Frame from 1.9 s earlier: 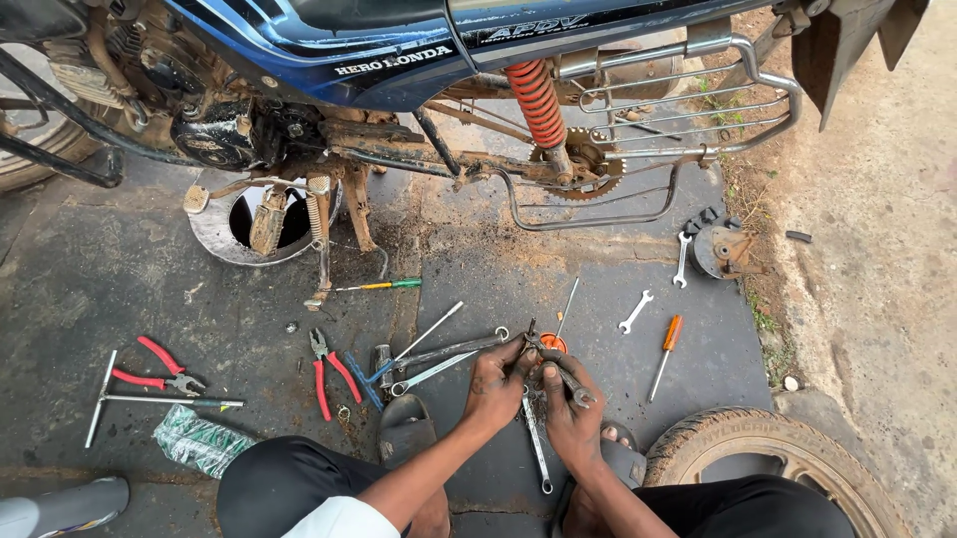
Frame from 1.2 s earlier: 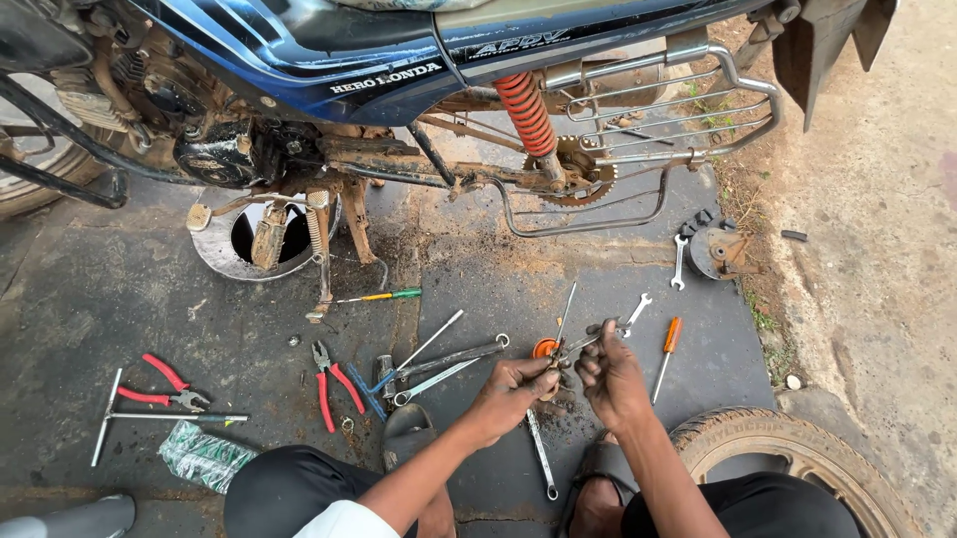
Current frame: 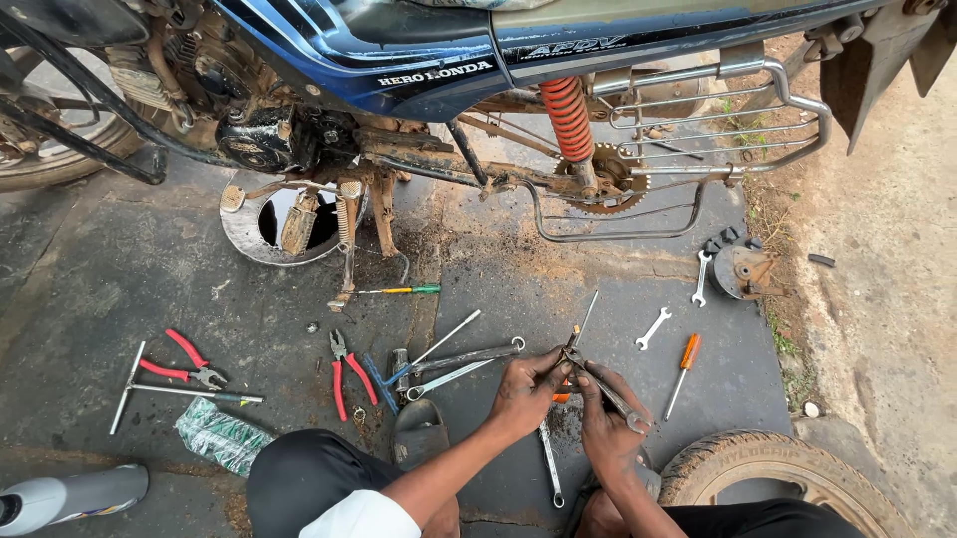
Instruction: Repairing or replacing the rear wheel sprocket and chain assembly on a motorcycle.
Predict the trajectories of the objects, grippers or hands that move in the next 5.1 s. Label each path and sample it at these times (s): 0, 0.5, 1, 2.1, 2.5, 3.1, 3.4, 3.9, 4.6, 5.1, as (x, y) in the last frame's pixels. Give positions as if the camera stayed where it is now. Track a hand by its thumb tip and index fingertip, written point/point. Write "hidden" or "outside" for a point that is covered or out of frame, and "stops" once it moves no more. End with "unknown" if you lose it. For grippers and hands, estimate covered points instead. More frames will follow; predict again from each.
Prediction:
dark steel combination spanner: (607, 392) (612, 353) (599, 389) (608, 393) (617, 390) (647, 365) (609, 384) (628, 354) (585, 355) (604, 354)
rusty chain adjuster with threaded bolt: (568, 351) (568, 384) (560, 353) (568, 362) (569, 363) (562, 354) (561, 352) (573, 379) (550, 361) (556, 355)
left hand: (568, 369)/(576, 355) (573, 379)/(587, 379) (564, 365)/(575, 354) (570, 373)/(580, 361) (571, 373)/(583, 364) (565, 365)/(579, 357) (566, 365)/(577, 350) (575, 375)/(589, 370) (559, 373)/(561, 359) (559, 367)/(565, 344)
right hand: (584, 377)/(590, 364) (623, 346)/(609, 357) (576, 373)/(583, 362) (580, 373)/(585, 361) (587, 374)/(590, 363) (624, 355)/(612, 356) (581, 371)/(587, 359) (627, 340)/(612, 351) (574, 362)/(568, 379) (588, 364)/(586, 376)

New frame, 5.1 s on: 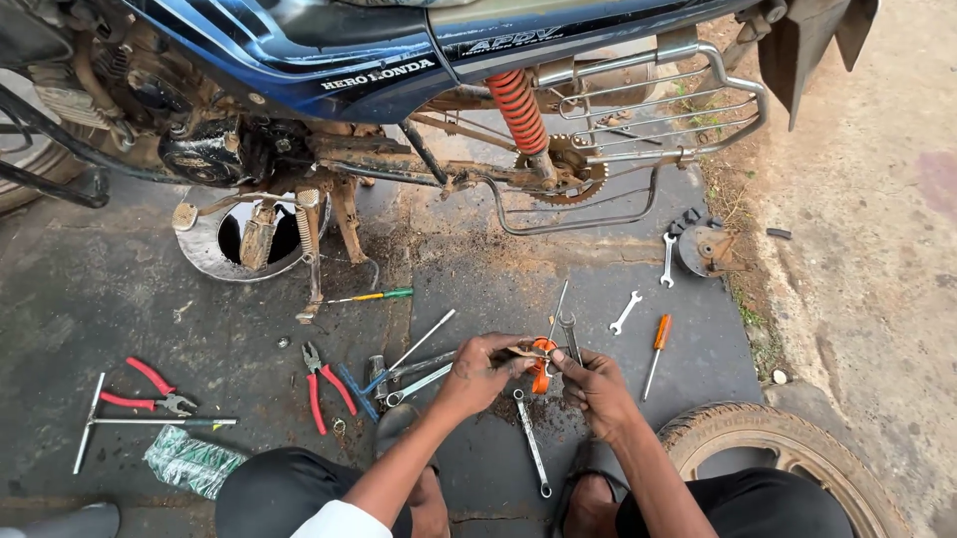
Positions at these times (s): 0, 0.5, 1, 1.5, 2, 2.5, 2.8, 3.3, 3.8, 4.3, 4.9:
left hand: (529, 363)/(534, 339) (526, 361)/(533, 339) (531, 367)/(528, 344) (533, 360)/(531, 332) (538, 369)/(538, 346) (531, 378)/(534, 355) (539, 371)/(540, 332) (536, 371)/(530, 347) (526, 356)/(523, 361) (525, 368)/(525, 350) (528, 362)/(529, 338)

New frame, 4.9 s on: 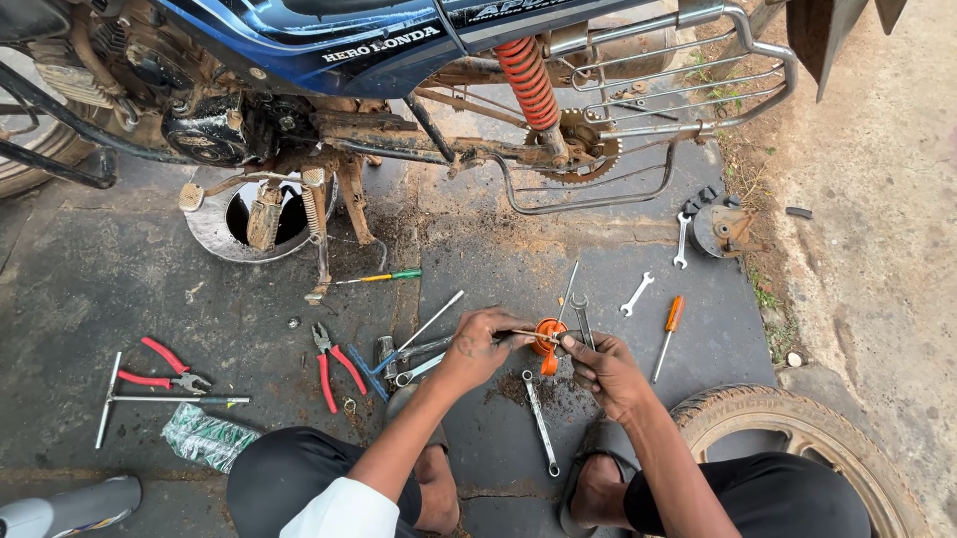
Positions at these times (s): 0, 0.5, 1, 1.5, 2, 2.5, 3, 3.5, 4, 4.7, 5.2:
left hand: (535, 341)/(536, 316) (534, 338)/(536, 322) (539, 353)/(532, 323) (543, 360)/(540, 323) (538, 354)/(539, 322) (530, 334)/(535, 326) (538, 348)/(533, 316) (543, 359)/(541, 327) (534, 342)/(531, 343) (532, 345)/(537, 326) (532, 336)/(535, 328)

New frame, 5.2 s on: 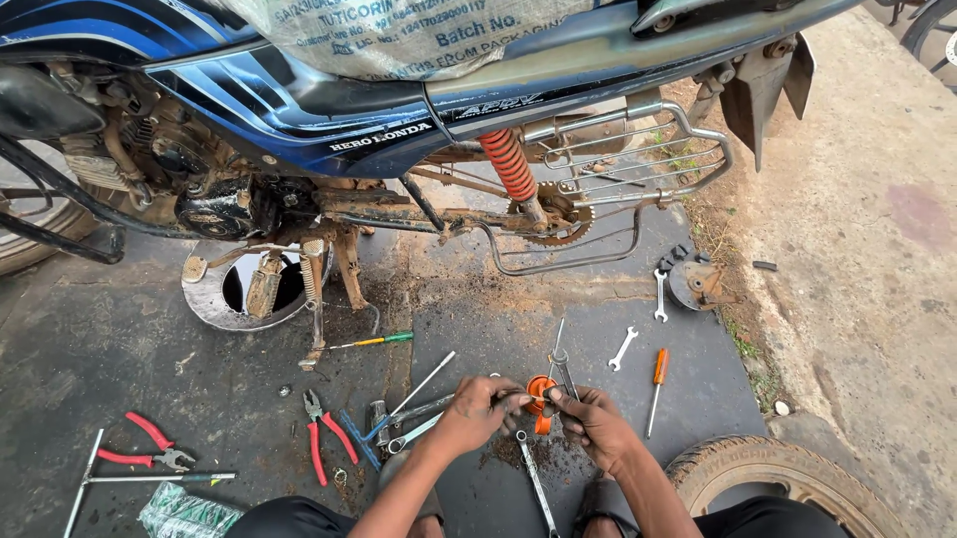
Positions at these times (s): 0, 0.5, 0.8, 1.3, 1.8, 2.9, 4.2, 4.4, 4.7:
dark steel combination spanner: (567, 381) (558, 392) (558, 392) (535, 416) (506, 425) stops
left hand: (525, 401)/(527, 393) (526, 409)/(525, 378) (515, 409)/(520, 389) (512, 407)/(503, 399) (522, 409)/(504, 411) (521, 394)/(511, 419) (520, 392)/(519, 407) stops
right hand: (555, 393)/(551, 403) (547, 408)/(551, 395) (543, 413)/(550, 405) (528, 430)/(541, 405) (534, 426)/(538, 407) (548, 408)/(546, 399) (546, 409)/(544, 399) (550, 401)/(543, 395) (547, 409)/(546, 401)

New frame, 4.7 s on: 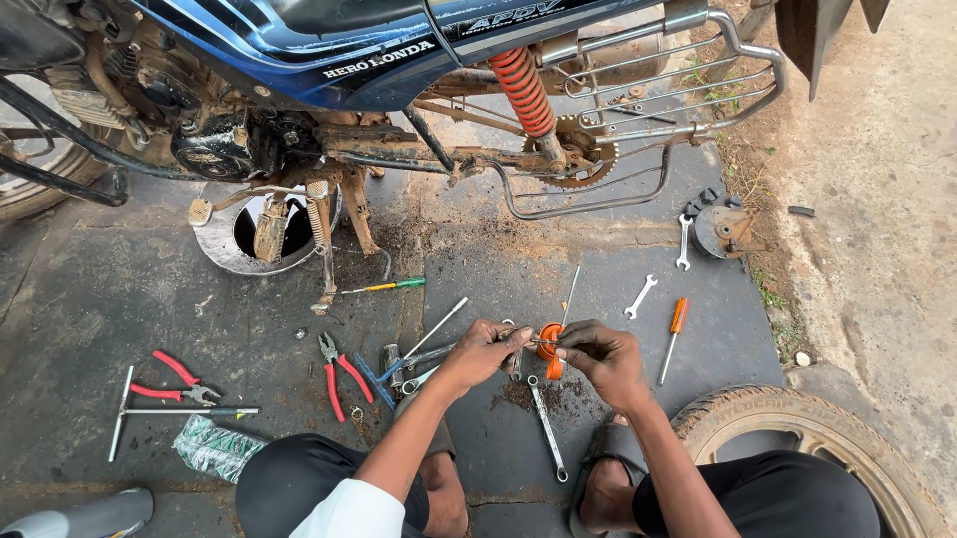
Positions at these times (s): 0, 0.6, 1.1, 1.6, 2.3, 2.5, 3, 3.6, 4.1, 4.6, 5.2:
rusty chain adjuster with threaded bolt: (549, 344) (549, 342) (549, 343) (548, 344) (548, 344) (548, 344) (548, 346) (548, 343) (549, 340) (569, 344) (569, 259)
left hand: (533, 334)/(532, 348) (534, 334)/(529, 352) (533, 332)/(530, 351) (533, 334)/(530, 350) (532, 332)/(528, 352) (531, 334)/(527, 354) (532, 333)/(526, 356) (531, 332)/(530, 351) (530, 331)/(533, 346) (530, 329)/(534, 348) (529, 231)/(530, 222)
right hand: (560, 350)/(560, 342) (558, 350)/(555, 338) (565, 338)/(557, 352) (564, 340)/(556, 351) (560, 347)/(558, 346) (558, 355)/(562, 341) (558, 355)/(556, 346) (561, 353)/(556, 345) (560, 351)/(557, 345) (562, 353)/(558, 336) (587, 266)/(585, 262)

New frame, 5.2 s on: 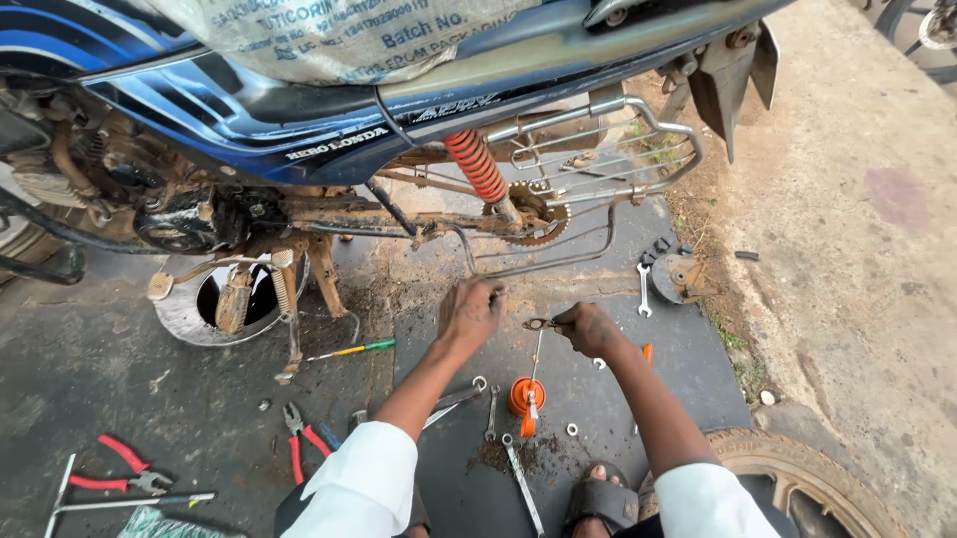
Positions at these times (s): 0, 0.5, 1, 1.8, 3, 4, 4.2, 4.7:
rusty chain adjuster with threaded bolt: (541, 323) (548, 238) (551, 242) (552, 244) (555, 237) hidden hidden hidden
left hand: (499, 299)/(500, 290) (519, 250)/(493, 198) (508, 233)/(492, 205) (491, 234)/(485, 229) (496, 227)/(489, 227) (502, 232)/(507, 205) (500, 235)/(508, 200) (512, 247)/(510, 219)
right hand: (558, 330)/(556, 325) (549, 246)/(549, 243) (553, 244)/(560, 238) (551, 248)/(555, 246) (557, 244)/(582, 234) (550, 210)/(543, 205) (562, 197)/(549, 212) (595, 224)/(582, 221)

